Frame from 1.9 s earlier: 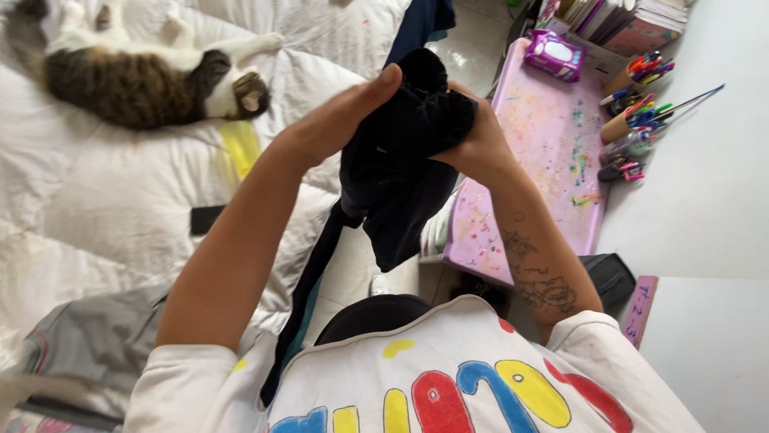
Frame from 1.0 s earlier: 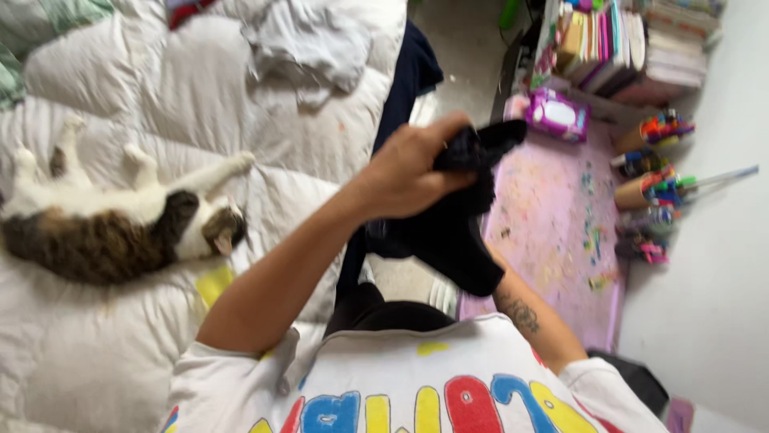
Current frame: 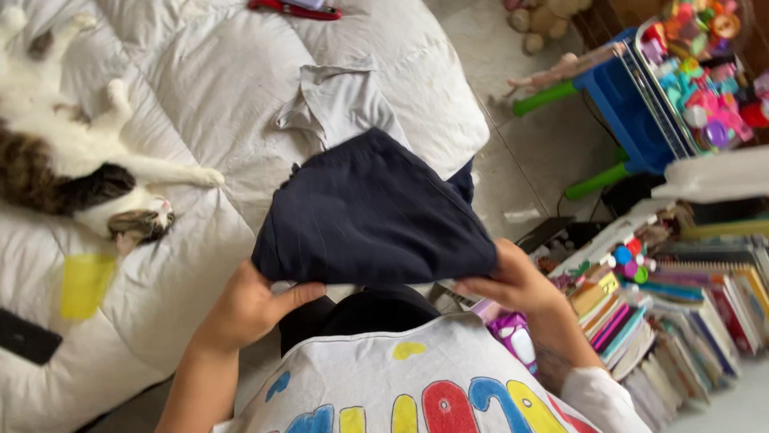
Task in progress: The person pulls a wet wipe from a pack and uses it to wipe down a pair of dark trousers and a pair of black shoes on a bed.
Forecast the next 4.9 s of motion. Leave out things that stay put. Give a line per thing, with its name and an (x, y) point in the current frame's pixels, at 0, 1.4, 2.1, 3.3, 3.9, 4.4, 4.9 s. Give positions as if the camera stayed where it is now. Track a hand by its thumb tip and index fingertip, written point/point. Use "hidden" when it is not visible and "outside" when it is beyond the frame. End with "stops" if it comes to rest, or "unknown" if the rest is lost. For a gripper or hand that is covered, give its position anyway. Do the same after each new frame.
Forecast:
black lace-up shoe: (300, 141) hidden hidden hidden hidden (252, 425) outside
black lace-up shoe: (322, 140) hidden hidden hidden hidden outside outside
left hand: (318, 287)/(316, 248) outside (210, 427)/(243, 428) unknown
right hand: (461, 287)/(454, 265) (191, 346)/(174, 350) outside outside (303, 409)/(302, 417) outside outside

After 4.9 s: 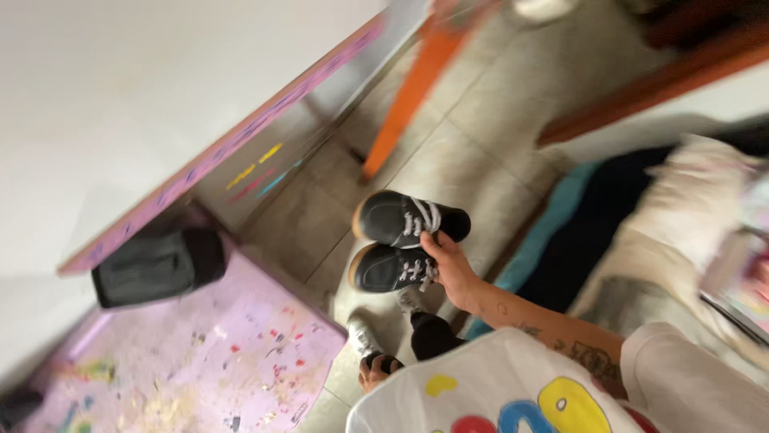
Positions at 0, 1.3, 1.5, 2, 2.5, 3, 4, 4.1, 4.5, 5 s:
black lace-up shoe: (394, 268) (601, 430) outside outside outside outside outside outside outside outside
black lace-up shoe: (408, 220) outside outside stops
left hand: (398, 359)/(383, 354) outside (759, 389)/outside outside outside outside outside outside outside outside
right hand: (426, 236)/(416, 234) (603, 424)/outside outside outside outside outside outside outside outside outside

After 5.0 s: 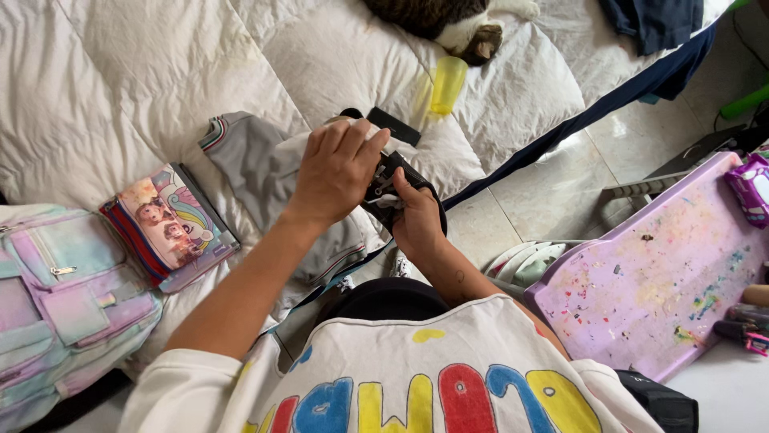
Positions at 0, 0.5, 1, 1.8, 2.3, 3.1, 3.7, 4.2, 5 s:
black lace-up shoe: (387, 178) (400, 184) (383, 187) (377, 185) (371, 163) (432, 141) (431, 151) (381, 142) (359, 139)
black lace-up shoe: (351, 115) (351, 115) (351, 115) (351, 115) (351, 115) (351, 115) (351, 115) (351, 115) (253, 43)
white wet wipe: (336, 124) (373, 141) (360, 131) (378, 176) (399, 186) (385, 137) (406, 227) (326, 270) (317, 250)
left hand: (370, 154)/(380, 132) (350, 154)/(363, 147) (352, 145)/(353, 142) (369, 207)/(374, 191) (381, 207)/(390, 198) (380, 190)/(380, 189) (394, 234)/(392, 230) (314, 264)/(311, 264) (310, 260)/(304, 256)
right hand: (400, 171)/(381, 173) (401, 178)/(384, 185) (415, 172)/(389, 170) (424, 180)/(398, 179) (426, 170)/(403, 173) (461, 159)/(426, 149) (454, 164)/(433, 154) (387, 176)/(382, 179) (342, 137)/(345, 134)

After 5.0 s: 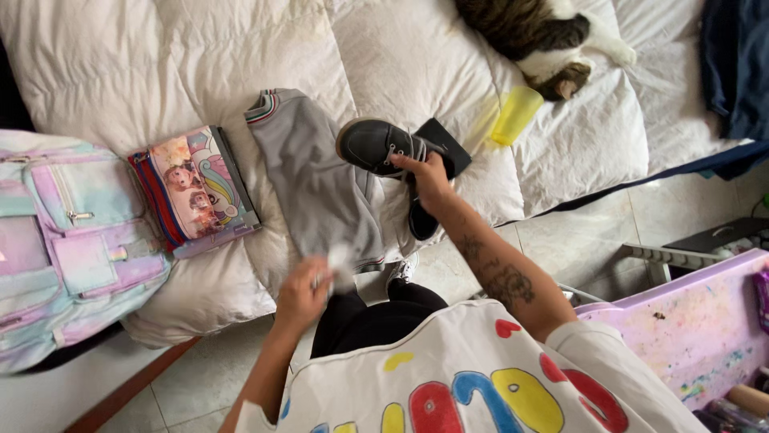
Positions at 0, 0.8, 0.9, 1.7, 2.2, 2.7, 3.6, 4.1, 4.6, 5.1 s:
black lace-up shoe: (422, 216) (422, 216) (422, 216) (422, 216) (422, 216) (422, 216) (422, 216) (422, 216) (441, 197) (470, 275)
black lace-up shoe: (390, 149) (395, 197) (406, 206) (392, 181) (401, 179) (392, 175) (411, 170) (501, 198) (455, 186) (474, 261)
white wet wipe: (341, 267) (307, 138) (388, 207) (402, 174) (401, 231) (388, 172) (415, 177) (394, 253) (375, 276) (348, 270)
left hand: (332, 276)/(327, 270) (345, 169)/(348, 164) (377, 198)/(380, 192) (380, 193)/(383, 183) (379, 243)/(388, 236) (374, 220)/(390, 213) (392, 208)/(389, 199) (391, 261)/(384, 255) (374, 277)/(367, 274) (345, 270)/(344, 266)
right hand: (397, 158)/(400, 153) (385, 215)/(381, 209) (383, 220)/(380, 210) (414, 193)/(407, 193) (445, 192)/(424, 188) (449, 188)/(422, 182) (462, 191)/(435, 182) (521, 209)/(508, 198) (426, 208)/(450, 201) (446, 281)/(459, 278)

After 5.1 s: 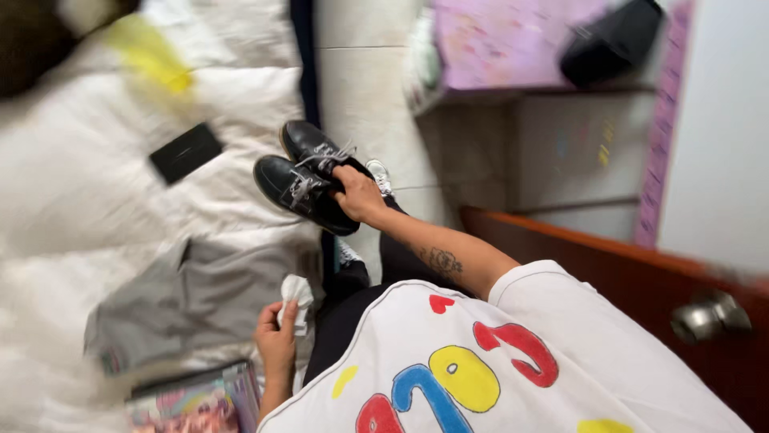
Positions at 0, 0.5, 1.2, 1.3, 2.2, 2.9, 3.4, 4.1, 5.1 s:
black lace-up shoe: (300, 192) (474, 177) (525, 113) (525, 113) hidden hidden hidden hidden hidden
black lace-up shoe: (322, 153) (463, 200) (493, 151) stops
white wet wipe: (296, 298) (407, 221) (439, 200) (442, 197) (288, 217) (289, 278) (239, 367) (180, 374) (259, 398)
grey garment with striped cuff: (192, 301) (192, 301) (192, 301) (192, 301) (192, 301) (192, 301) (247, 272) (259, 294) (212, 293)
left hand: (293, 303)/(292, 301) (404, 223)/(398, 222) (441, 203)/(432, 203) (444, 200)/(435, 199) (287, 224)/(286, 232) (292, 292)/(293, 289) (245, 375)/(250, 374) (186, 384)/(185, 380) (261, 406)/(263, 404)
right hand: (335, 191)/(336, 175) (475, 186)/(484, 187) (498, 184)/(502, 185) (496, 189)/(499, 189) (292, 211)/(287, 204) (275, 280)/(268, 280) (249, 279)/(237, 236) (259, 297)/(264, 276) (258, 299)/(260, 274)

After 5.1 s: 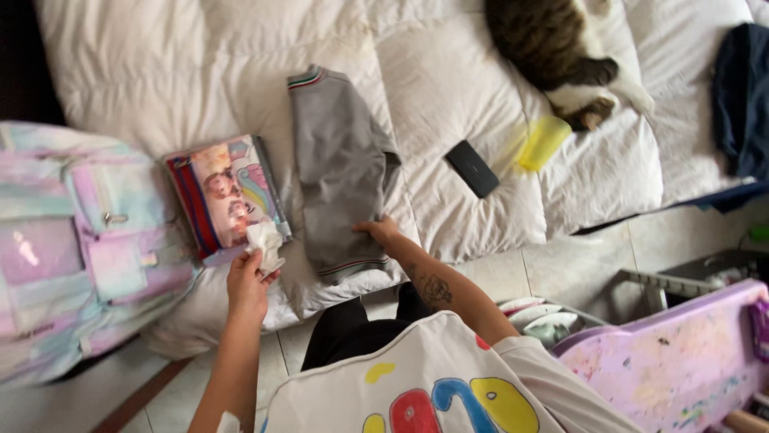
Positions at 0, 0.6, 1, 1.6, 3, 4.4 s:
white wet wipe: (264, 247) (322, 212) (428, 208) (471, 191) (617, 339) outside
grey garment with striped cuff: (340, 174) (348, 188) (348, 188) (348, 188) hidden hidden
black phone: (472, 168) (466, 158) (484, 168) (570, 209) outside outside
yellow plastic cup: (543, 143) (543, 143) (543, 143) (587, 201) outside outside
left hand: (258, 251)/(257, 250) (313, 217)/(309, 216) (422, 208)/(416, 202) (471, 187)/(467, 182) (625, 333)/(623, 331) (633, 350)/(621, 347)
right hand: (356, 225)/(368, 218) (451, 193)/(478, 163) (485, 189)/(497, 159) (557, 241)/(571, 210) outside outside

